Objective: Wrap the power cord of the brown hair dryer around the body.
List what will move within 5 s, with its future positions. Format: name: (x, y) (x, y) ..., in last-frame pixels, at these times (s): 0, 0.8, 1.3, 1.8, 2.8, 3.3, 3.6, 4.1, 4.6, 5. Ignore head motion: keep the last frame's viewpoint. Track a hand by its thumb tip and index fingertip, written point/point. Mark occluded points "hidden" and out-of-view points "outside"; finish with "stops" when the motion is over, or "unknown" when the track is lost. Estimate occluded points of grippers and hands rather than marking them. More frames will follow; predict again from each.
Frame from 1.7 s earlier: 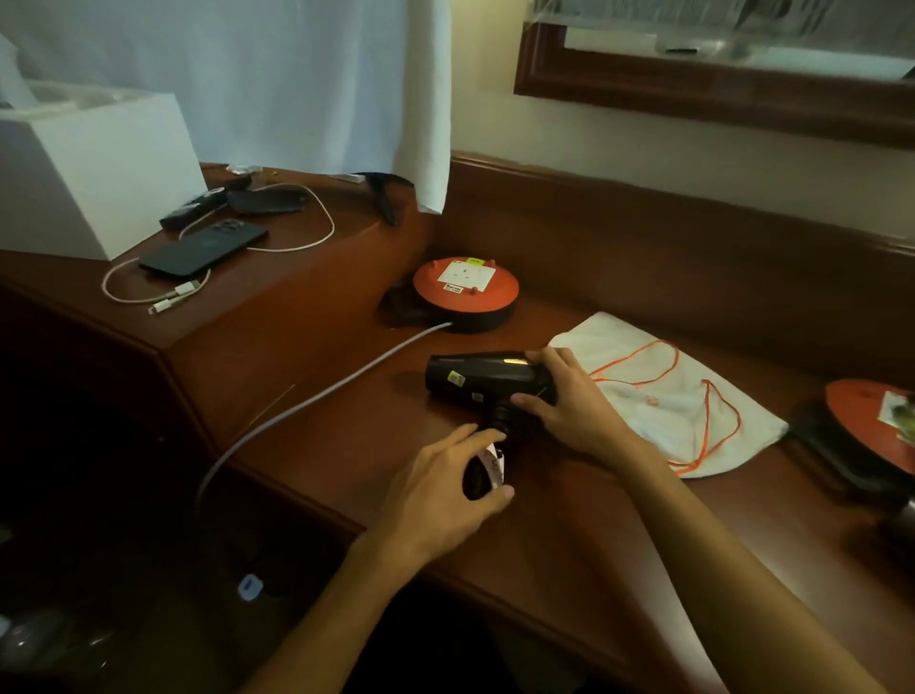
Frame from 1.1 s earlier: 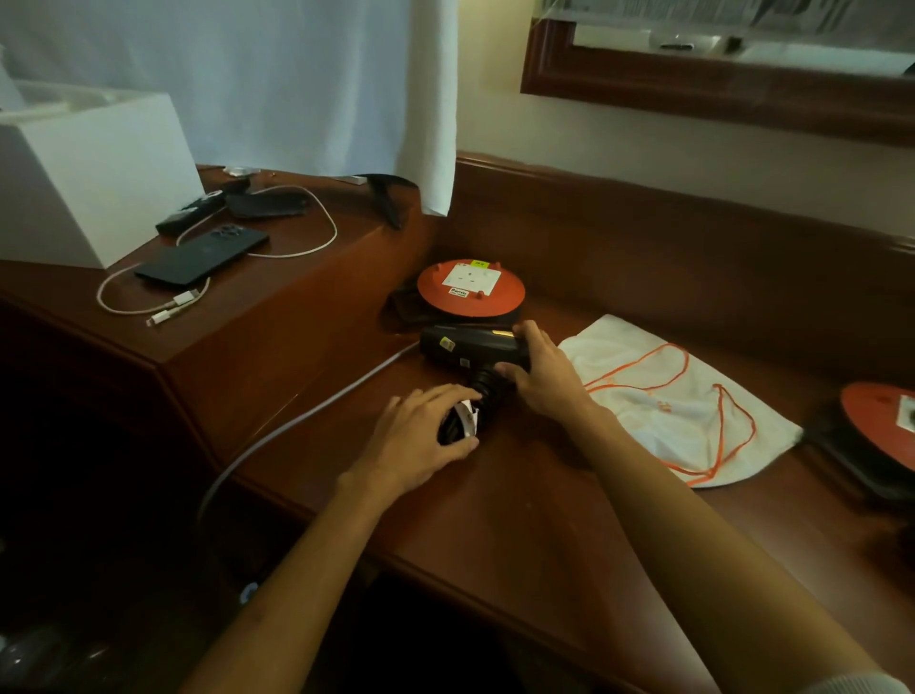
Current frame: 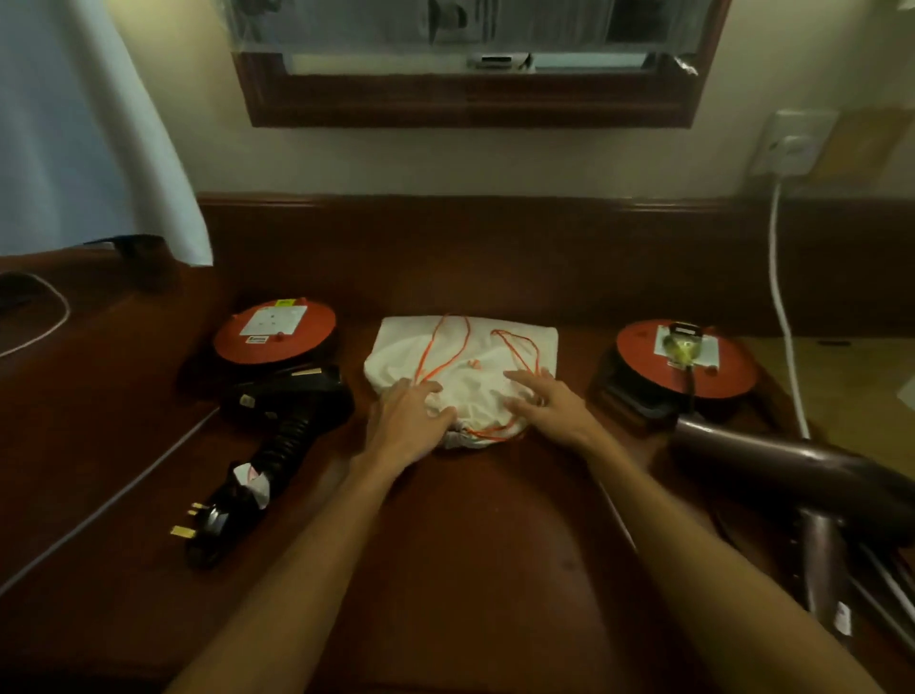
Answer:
brown hair dryer: (818, 501) (818, 501) (818, 501) (818, 501) (806, 490) (819, 506) (772, 447) (569, 454) (525, 454) (534, 472)
left hand: (453, 410)/(439, 389) (704, 362)/(677, 325) (688, 379)/(662, 329) (692, 381)/(666, 325) (676, 461)/(679, 411) (702, 460)/(687, 423) (763, 450)/(770, 373) (616, 474)/(601, 418) (552, 446)/(542, 440) (568, 464)/(551, 406)
right hand: (503, 400)/(504, 377) (713, 349)/(704, 342) (666, 343)/(697, 329) (686, 316)/(708, 311) (741, 408)/(759, 386) (807, 566)/outside (802, 510)/(815, 457) (654, 435)/(689, 378) (636, 525)/(619, 483) (592, 516)/(578, 541)

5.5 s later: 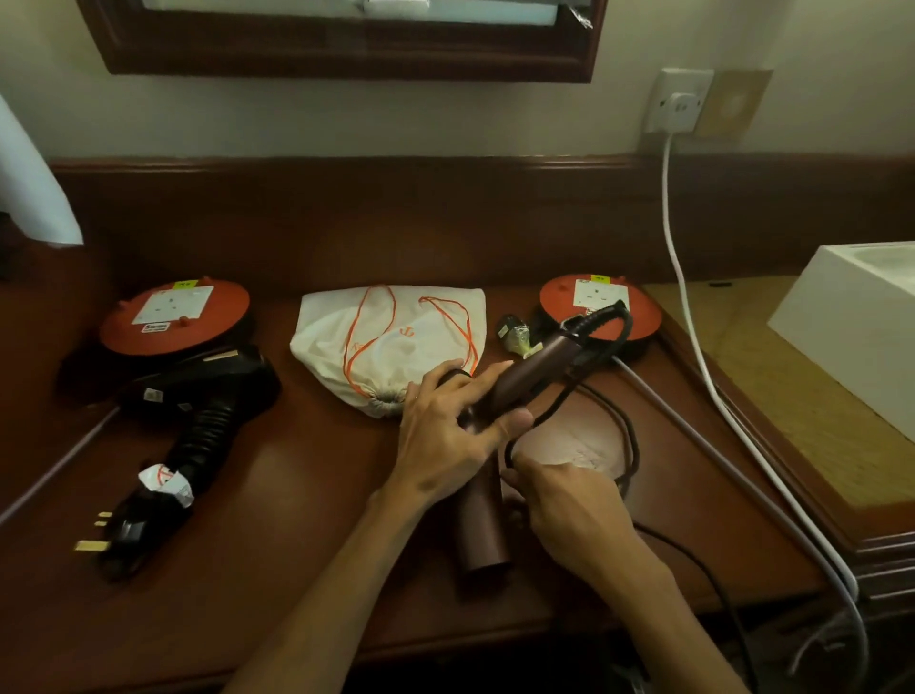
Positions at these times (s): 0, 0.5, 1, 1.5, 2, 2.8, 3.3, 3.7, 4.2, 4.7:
brown hair dryer: (483, 422) (492, 424) (449, 411) (421, 414) (455, 426) (448, 440) (448, 422) (434, 434) (435, 467) (421, 452)
left hand: (524, 408)/(502, 358) (518, 422)/(516, 366) (474, 404)/(463, 351) (439, 424)/(429, 387) (467, 434)/(460, 385) (492, 446)/(504, 401) (485, 431)/(481, 396) (450, 452)/(460, 401) (462, 481)/(467, 405) (452, 459)/(471, 410)
right hand: (508, 470)/(512, 474) (520, 491)/(520, 501) (600, 498)/(625, 497) (509, 456)/(525, 470) (537, 424)/(543, 424) (517, 454)/(521, 470) (536, 500)/(508, 485) (494, 463)/(481, 459) (470, 410)/(510, 415) (512, 434)/(529, 452)

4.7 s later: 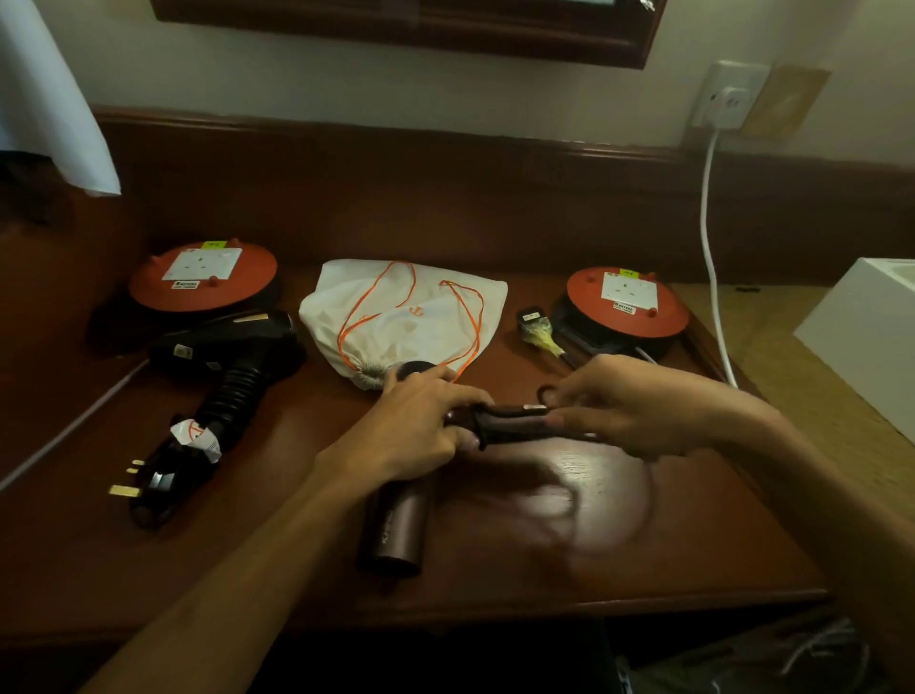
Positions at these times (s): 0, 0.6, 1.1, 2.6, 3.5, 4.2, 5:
brown hair dryer: (443, 429) (427, 412) (421, 400) (420, 436) (410, 419) (389, 426) (406, 432)
left hand: (479, 438)/(500, 392) (457, 419)/(467, 376) (452, 401)/(452, 358) (483, 455)/(468, 374) (467, 419)/(455, 374) (431, 432)/(435, 396) (464, 433)/(469, 370)
right hand: (545, 418)/(560, 437) (510, 464)/(489, 440) (518, 479)/(537, 498) (469, 380)/(491, 409) (520, 464)/(514, 486) (458, 433)/(468, 430) (462, 404)/(462, 410)

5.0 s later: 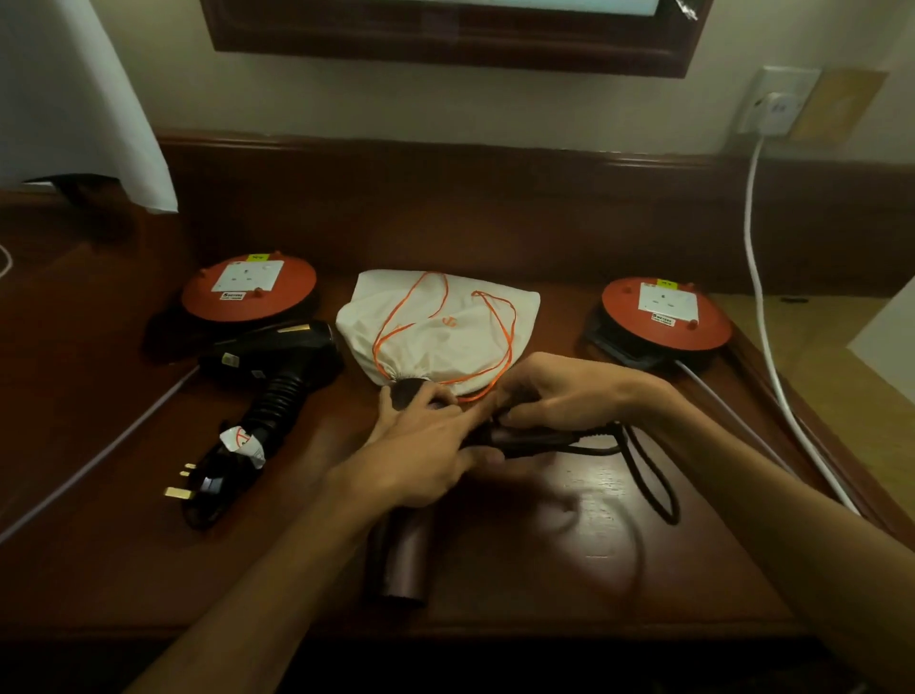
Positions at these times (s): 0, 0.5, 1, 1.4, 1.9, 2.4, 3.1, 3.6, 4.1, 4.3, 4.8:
brown hair dryer: (443, 444) (448, 440) (437, 433) (420, 417) (398, 408) (391, 410) (406, 436) (427, 452) (417, 443) (408, 424) (410, 435)
left hand: (501, 446)/(507, 383) (501, 436)/(509, 401) (498, 418)/(471, 377) (475, 395)/(444, 362) (445, 387)/(429, 357) (432, 394)/(427, 357) (471, 445)/(462, 386) (508, 473)/(493, 410) (497, 448)/(493, 399) (480, 425)/(470, 383) (472, 432)/(467, 395)
right hand: (500, 418)/(500, 423) (520, 457)/(511, 453) (522, 498)/(522, 494) (659, 437)/(688, 488) (621, 489)/(626, 479) (502, 461)/(511, 476) (485, 396)/(492, 401) (490, 409)/(500, 429) (496, 421)/(491, 420) (520, 440)/(514, 450) (505, 435)/(513, 446)

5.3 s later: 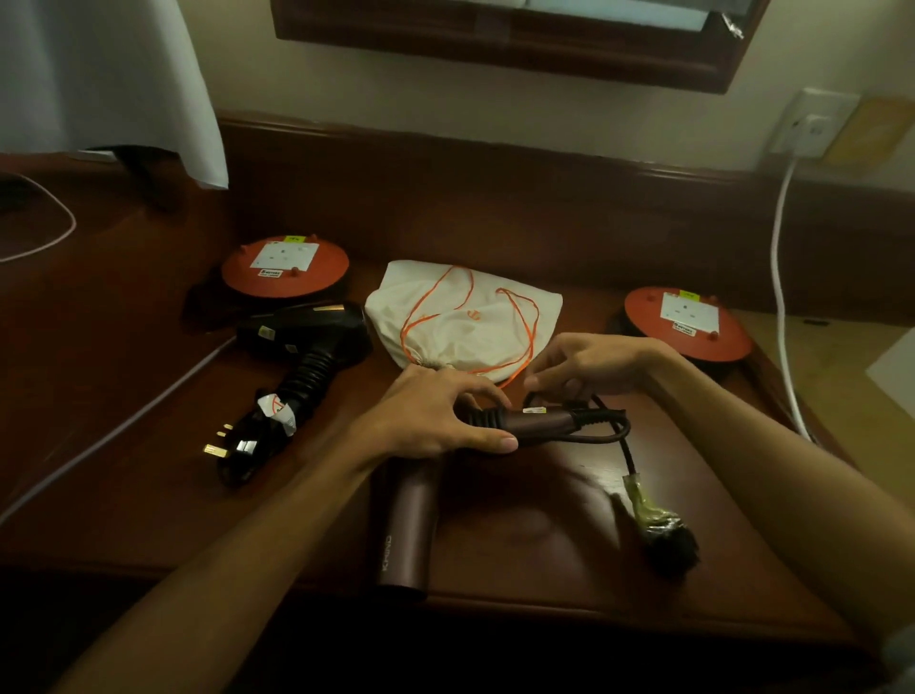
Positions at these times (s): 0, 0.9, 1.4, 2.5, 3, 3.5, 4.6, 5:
brown hair dryer: (443, 426) (428, 411) (435, 449) (447, 441) (452, 451) (435, 440) (440, 437) (443, 437)
left hand: (516, 440)/(506, 404) (486, 373)/(479, 370) (513, 444)/(507, 422) (528, 426)/(506, 411) (560, 447)/(520, 444) (525, 414)/(494, 396) (527, 421)/(485, 405) (536, 425)/(488, 412)
right hand: (526, 387)/(546, 408) (523, 414)/(497, 381) (537, 451)/(534, 448) (556, 462)/(558, 416) (561, 518)/(577, 481) (550, 453)/(552, 447) (557, 381)/(539, 394) (561, 412)/(550, 412)

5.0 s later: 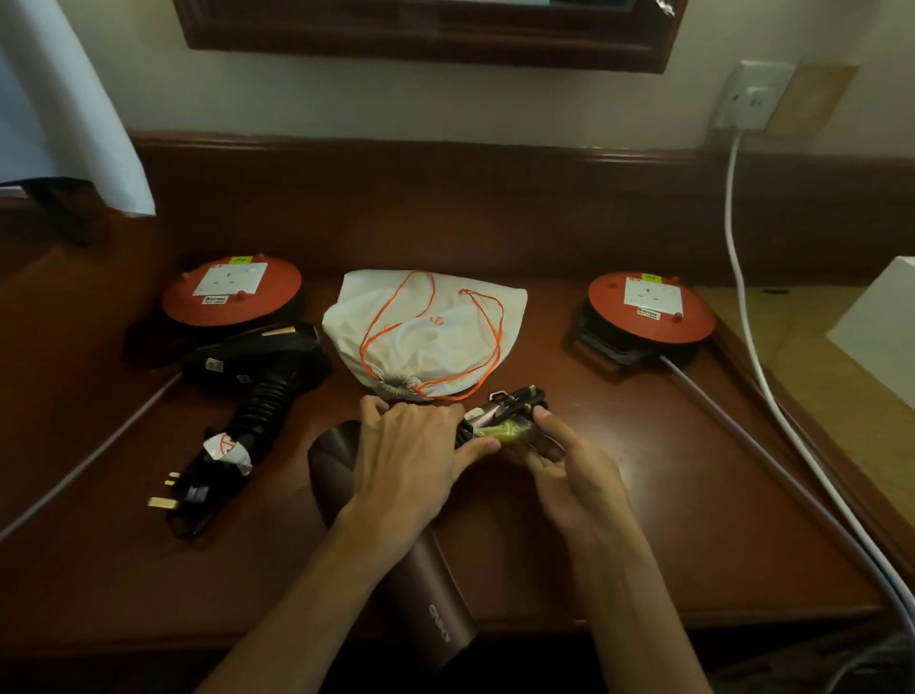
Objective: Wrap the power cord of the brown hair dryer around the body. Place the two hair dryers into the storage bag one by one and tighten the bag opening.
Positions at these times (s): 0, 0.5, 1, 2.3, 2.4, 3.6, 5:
brown hair dryer: (407, 458) (406, 458) (418, 460) (637, 393) (649, 398) stops
left hand: (503, 434)/(455, 425) (493, 429)/(463, 407) (497, 476)/(481, 405) (594, 386)/(611, 326) (607, 392)/(627, 337) (411, 385)/(403, 372) (357, 390)/(369, 390)
right hand: (529, 416)/(519, 417) (532, 399)/(515, 389) (531, 471)/(523, 414) (608, 426)/(649, 347) (624, 430)/(665, 358) (413, 398)/(427, 384) (472, 375)/(456, 373)

